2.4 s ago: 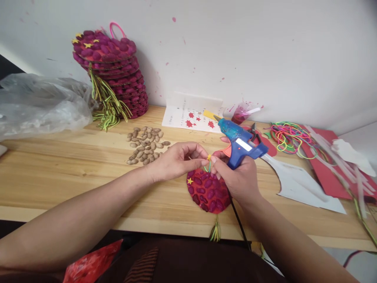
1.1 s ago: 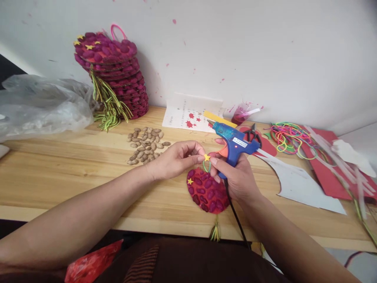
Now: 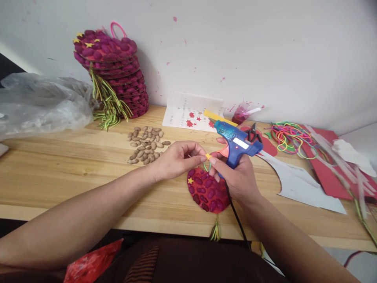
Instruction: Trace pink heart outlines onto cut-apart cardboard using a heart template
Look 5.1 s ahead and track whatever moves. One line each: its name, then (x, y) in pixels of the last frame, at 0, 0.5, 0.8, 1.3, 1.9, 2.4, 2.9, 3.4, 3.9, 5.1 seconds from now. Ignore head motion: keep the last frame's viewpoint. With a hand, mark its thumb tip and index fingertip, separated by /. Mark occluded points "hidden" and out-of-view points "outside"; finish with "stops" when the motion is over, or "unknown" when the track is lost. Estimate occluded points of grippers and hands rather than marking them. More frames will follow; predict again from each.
blue hot glue gun: (237, 141) (235, 140) (236, 140) (243, 139) (237, 140) (235, 141) (231, 141) (230, 141) (227, 140) (232, 139)
small yellow star: (209, 156) (208, 158) (208, 158) (212, 155) (209, 157) (207, 158) (205, 156) (205, 154) (202, 149) (206, 155)
left hand: (210, 159)/(205, 161) (209, 160)/(205, 163) (209, 160)/(205, 163) (207, 159)/(204, 161) (208, 156)/(205, 157) (207, 160)/(204, 160) (201, 156)/(200, 159) (205, 155)/(201, 156) (205, 149)/(198, 151) (204, 157)/(202, 158)

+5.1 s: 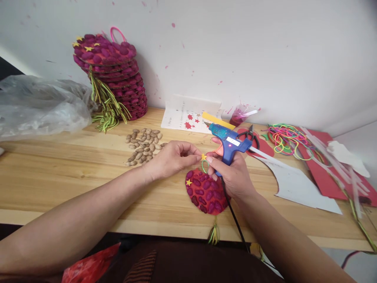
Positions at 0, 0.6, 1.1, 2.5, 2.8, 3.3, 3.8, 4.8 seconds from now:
blue hot glue gun: (230, 141) (232, 140) (233, 140) (227, 140) (225, 141) (222, 143) stops
small yellow star: (204, 156) (205, 157) (196, 151) (200, 157) (200, 162) stops
left hand: (202, 159)/(201, 160) (202, 160)/(201, 160) (193, 154)/(192, 154) (200, 159)/(197, 161) (199, 162)/(197, 165) (197, 164)/(197, 166) stops
right hand: (207, 157)/(214, 138) (209, 155)/(215, 137) (210, 154)/(217, 137) (205, 154)/(212, 138) (204, 155)/(210, 140) (203, 159)/(206, 142) stops

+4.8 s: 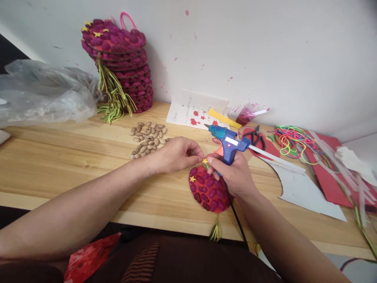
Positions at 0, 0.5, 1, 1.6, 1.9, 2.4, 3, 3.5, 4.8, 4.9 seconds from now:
blue hot glue gun: (230, 141) (230, 141) (232, 140) (235, 139) (238, 138) (234, 139) (232, 140) (231, 140) (233, 139) (236, 139)
small yellow star: (205, 161) (205, 161) (206, 159) (205, 154) (207, 152) (206, 159) (206, 161) (206, 161) (208, 158) (209, 157)
right hand: (208, 156)/(213, 140) (208, 156)/(213, 140) (208, 155)/(214, 140) (216, 150)/(218, 137) (220, 147)/(219, 146) (211, 155)/(215, 144) (210, 156)/(214, 145) (210, 156)/(213, 146) (212, 154)/(218, 144) (212, 153)/(219, 143)

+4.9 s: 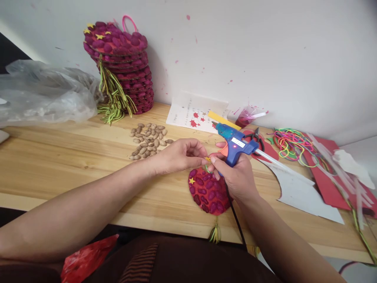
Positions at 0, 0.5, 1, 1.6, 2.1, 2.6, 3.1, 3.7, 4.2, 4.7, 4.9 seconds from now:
blue hot glue gun: (235, 141) (233, 142) (232, 142) (235, 142) (234, 141) (231, 142) (231, 142) (230, 142) (227, 144) (226, 144) (232, 142)
small yellow star: (208, 159) (208, 159) (209, 162) (208, 155) (206, 157) (207, 156) (194, 147) (207, 157) (206, 161) stops
left hand: (208, 165)/(206, 160) (207, 163)/(209, 158) (208, 162)/(210, 163) (208, 156)/(204, 157) (211, 156)/(204, 159) (208, 154)/(204, 157) (193, 149)/(191, 152) (205, 156)/(205, 156) (205, 160)/(204, 162) (204, 162)/(202, 163) (204, 158)/(201, 159)
right hand: (211, 156)/(218, 145) (211, 156)/(216, 147) (212, 156)/(215, 148) (212, 153)/(220, 146) (210, 157)/(217, 144) (209, 158)/(216, 146) (209, 157)/(216, 146) (208, 158)/(215, 146) (204, 161)/(212, 148) (203, 162)/(211, 148) (212, 154)/(216, 146)

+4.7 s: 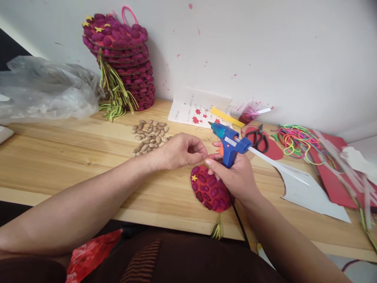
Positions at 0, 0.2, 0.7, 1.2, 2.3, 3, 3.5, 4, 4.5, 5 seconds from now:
blue hot glue gun: (230, 141) (236, 139) (271, 195) (254, 207) (244, 203) (242, 201) (241, 201) (241, 202) (246, 203) (264, 195)
small yellow star: (207, 159) (207, 157) (206, 165) (207, 170) (206, 172) (206, 173) (207, 173) (207, 173) (207, 174) (208, 177)
left hand: (206, 159)/(205, 160) (207, 155)/(204, 156) (204, 165)/(203, 164) (205, 168)/(206, 169) (205, 171)/(205, 171) (205, 171)/(204, 172) (205, 171)/(204, 172) (205, 171)/(204, 172) (205, 172)/(204, 173) (204, 174)/(206, 176)
right hand: (206, 159)/(214, 145) (216, 151)/(220, 142) (256, 202)/(245, 199) (240, 219)/(237, 210) (235, 210)/(231, 200) (233, 211)/(230, 199) (231, 211)/(229, 198) (232, 211)/(229, 200) (235, 213)/(233, 207) (250, 199)/(242, 201)

